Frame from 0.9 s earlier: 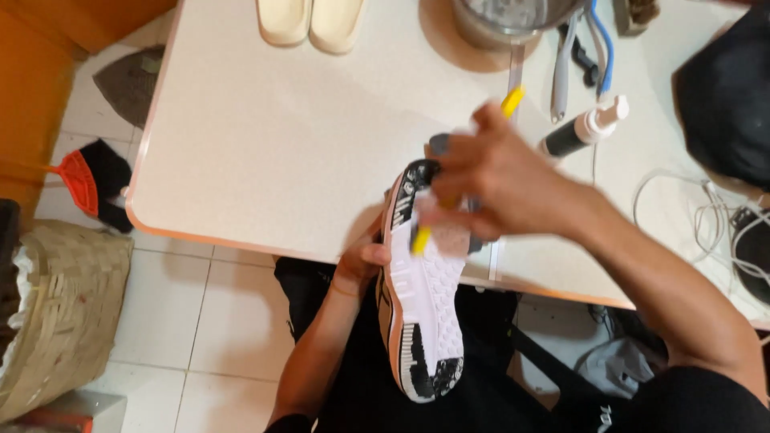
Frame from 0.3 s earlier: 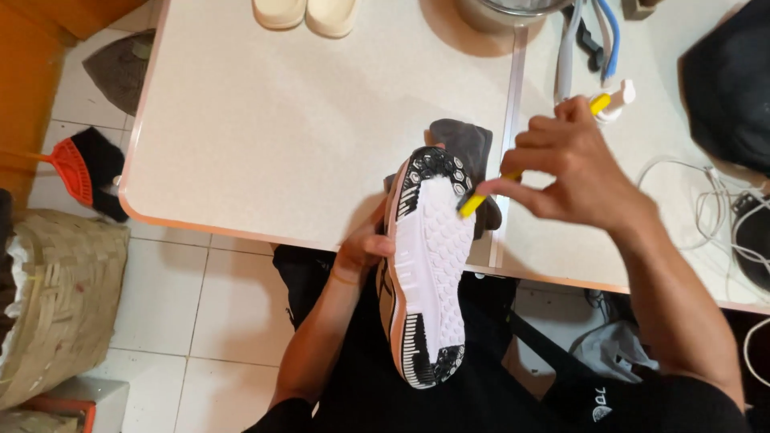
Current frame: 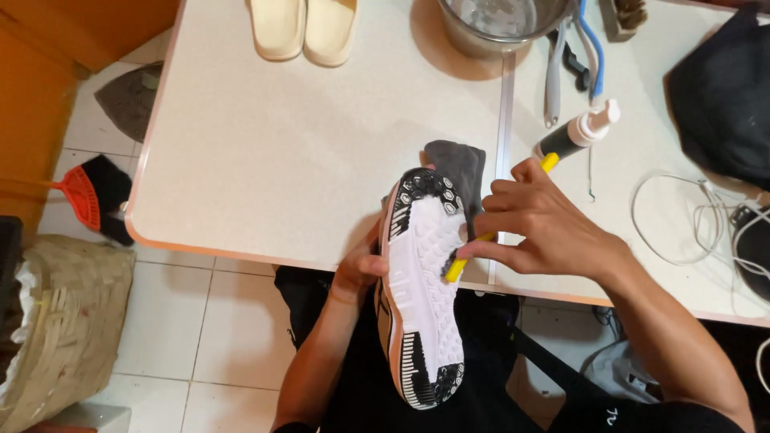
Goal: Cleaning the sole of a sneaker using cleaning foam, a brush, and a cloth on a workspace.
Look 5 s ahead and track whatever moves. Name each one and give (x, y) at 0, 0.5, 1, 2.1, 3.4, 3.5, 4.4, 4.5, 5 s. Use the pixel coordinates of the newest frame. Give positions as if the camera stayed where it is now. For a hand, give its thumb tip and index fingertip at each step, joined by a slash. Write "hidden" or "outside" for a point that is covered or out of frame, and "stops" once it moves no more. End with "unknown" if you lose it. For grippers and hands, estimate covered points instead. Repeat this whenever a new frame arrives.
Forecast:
sneaker with white and black sole: (423, 289) (424, 276) (424, 287) (429, 288) (422, 277) (429, 273) (428, 266) (429, 283) (432, 284)
yellow brush: (500, 218) (487, 146) (479, 170) (503, 227) (467, 191) (499, 142) (532, 168) (503, 223) (487, 159)
left hand: (392, 255)/(428, 187) (393, 258)/(429, 202) (378, 232)/(428, 196) (387, 251)/(426, 180) (387, 255)/(418, 210) (395, 257)/(426, 197) (397, 247)/(431, 179) (394, 249)/(426, 183) (402, 264)/(428, 225)
right hand: (467, 242)/(482, 227) (432, 222)/(461, 214) (431, 215)/(471, 200) (474, 246)/(488, 234) (417, 246)/(465, 230) (435, 220)/(469, 210) (476, 222)/(501, 211) (463, 255)/(481, 239) (434, 228)/(464, 209)

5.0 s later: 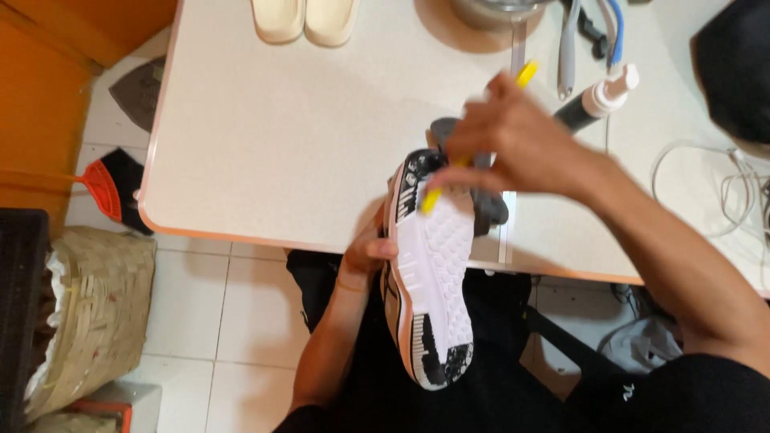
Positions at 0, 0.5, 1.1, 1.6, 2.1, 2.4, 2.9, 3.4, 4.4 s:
sneaker with white and black sole: (430, 269) (430, 261) (431, 261) (425, 266) (432, 261) (438, 255) (425, 282) (426, 270) (435, 269)
yellow brush: (479, 138) (535, 153) (495, 111) (500, 166) (517, 182) (519, 127) (496, 184) (498, 205) (512, 114)
left hand: (399, 251)/(424, 211) (397, 257)/(429, 180) (401, 248)/(428, 191) (402, 243)/(432, 175) (405, 246)/(436, 184) (399, 250)/(430, 185) (387, 249)/(430, 170) (387, 235)/(439, 146) (393, 266)/(431, 188)
right hand: (426, 213)/(459, 192) (478, 211)/(510, 196) (436, 195)/(463, 175) (453, 203)/(477, 187) (472, 215)/(503, 201) (454, 197)/(480, 182) (448, 213)/(475, 196) (456, 237)/(483, 221) (453, 158)/(478, 177)

